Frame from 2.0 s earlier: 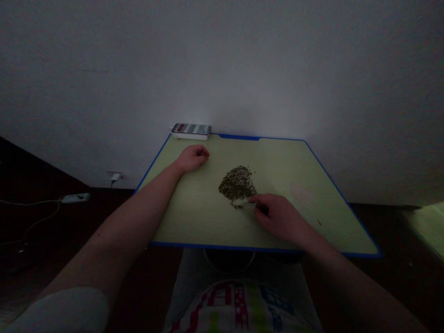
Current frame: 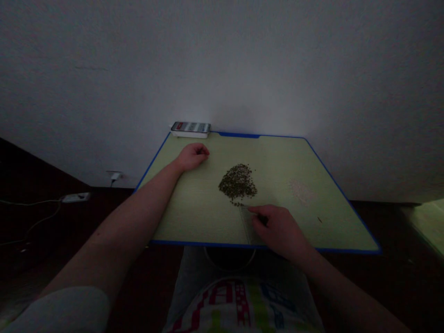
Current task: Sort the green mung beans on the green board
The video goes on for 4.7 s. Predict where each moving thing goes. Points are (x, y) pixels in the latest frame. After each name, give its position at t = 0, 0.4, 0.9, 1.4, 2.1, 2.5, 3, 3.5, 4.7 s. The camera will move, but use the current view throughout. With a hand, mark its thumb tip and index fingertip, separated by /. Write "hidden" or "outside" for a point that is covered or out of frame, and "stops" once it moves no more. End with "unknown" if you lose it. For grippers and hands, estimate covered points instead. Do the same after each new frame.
clear plastic protractor: (248, 219) (247, 222) (276, 214) (292, 198) (250, 207) stops
right hand: (256, 218)/(246, 210) (255, 220)/(244, 215) (283, 208)/(275, 202) (296, 198)/(292, 186) (255, 206)/(246, 207) (258, 208)/(248, 208) (255, 209)/(246, 209) (254, 208)/(245, 208) (257, 208)/(249, 208)

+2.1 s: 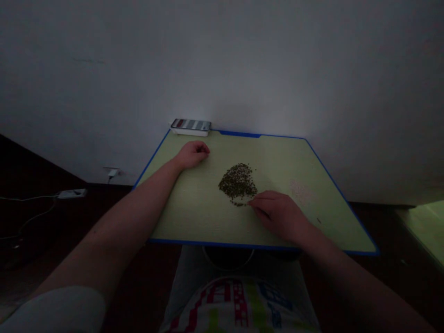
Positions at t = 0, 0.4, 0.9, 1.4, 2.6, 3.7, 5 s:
small cluster of green mung beans: (239, 204) (239, 206) (239, 206) (239, 207) (239, 207) (239, 207) (238, 217)

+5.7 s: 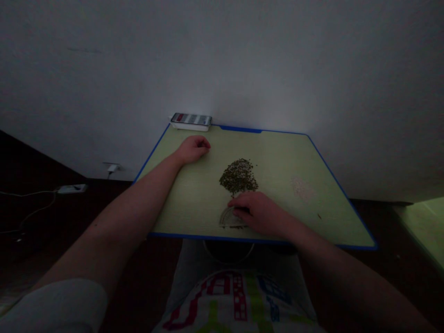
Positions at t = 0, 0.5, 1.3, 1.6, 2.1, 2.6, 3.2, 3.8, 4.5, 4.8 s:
clear plastic protractor: (232, 217) (235, 227) (243, 226) (233, 223) (227, 206) (239, 208) (235, 206) (247, 199) (259, 206) (255, 205)
right hand: (236, 210)/(226, 208) (241, 222)/(232, 217) (252, 225)/(245, 222) (241, 234)/(231, 224) (230, 220)/(222, 206) (245, 226)/(234, 209) (242, 222)/(232, 206) (252, 213)/(242, 198) (267, 221)/(255, 205) (262, 219)/(252, 203)

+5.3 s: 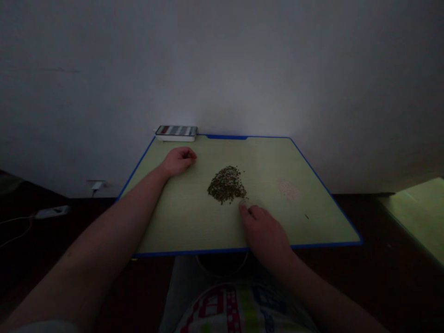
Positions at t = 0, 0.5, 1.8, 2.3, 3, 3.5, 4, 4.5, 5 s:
clear plastic protractor: (245, 205) (248, 205) (237, 205) (250, 204) (249, 206) (275, 190) (263, 193) (256, 194) (256, 203)
right hand: (251, 221)/(241, 206) (256, 221)/(246, 206) (243, 217)/(234, 205) (256, 218)/(247, 204) (255, 218)/(244, 204) (275, 201)/(270, 190) (268, 195)/(264, 187) (261, 197)/(256, 188) (262, 209)/(255, 200)

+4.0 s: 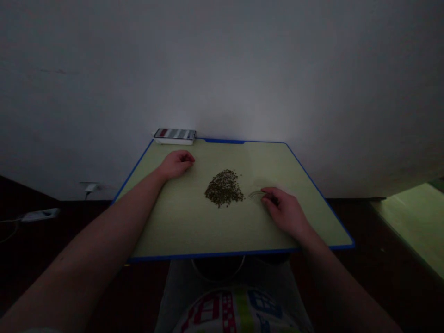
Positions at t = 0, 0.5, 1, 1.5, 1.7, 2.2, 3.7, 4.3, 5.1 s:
clear plastic protractor: (259, 196) (252, 197) (253, 206) (252, 205) (268, 196) (263, 170) (238, 168) (225, 160) (241, 162)
right hand: (264, 198)/(260, 191) (257, 200)/(252, 192) (258, 212)/(251, 204) (253, 214)/(247, 208) (267, 207)/(262, 201) (269, 167)/(263, 168) (244, 168)/(241, 165) (232, 156)/(223, 154) (248, 163)/(242, 158)

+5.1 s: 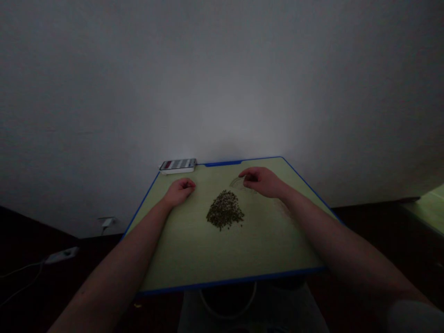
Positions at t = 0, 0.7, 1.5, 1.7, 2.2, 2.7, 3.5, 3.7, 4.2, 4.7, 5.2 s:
clear plastic protractor: (238, 182) (244, 202) (248, 201) (244, 195) (242, 199) (243, 204) (246, 200) (246, 202) (266, 212) (252, 200) (248, 208)
right hand: (244, 183)/(239, 179) (254, 199)/(244, 201) (257, 198)/(246, 199) (253, 192)/(243, 193) (248, 194)/(242, 199) (245, 200)/(240, 207) (253, 198)/(247, 199) (251, 199)/(245, 201) (270, 208)/(265, 215) (262, 201)/(250, 197) (255, 210)/(246, 208)

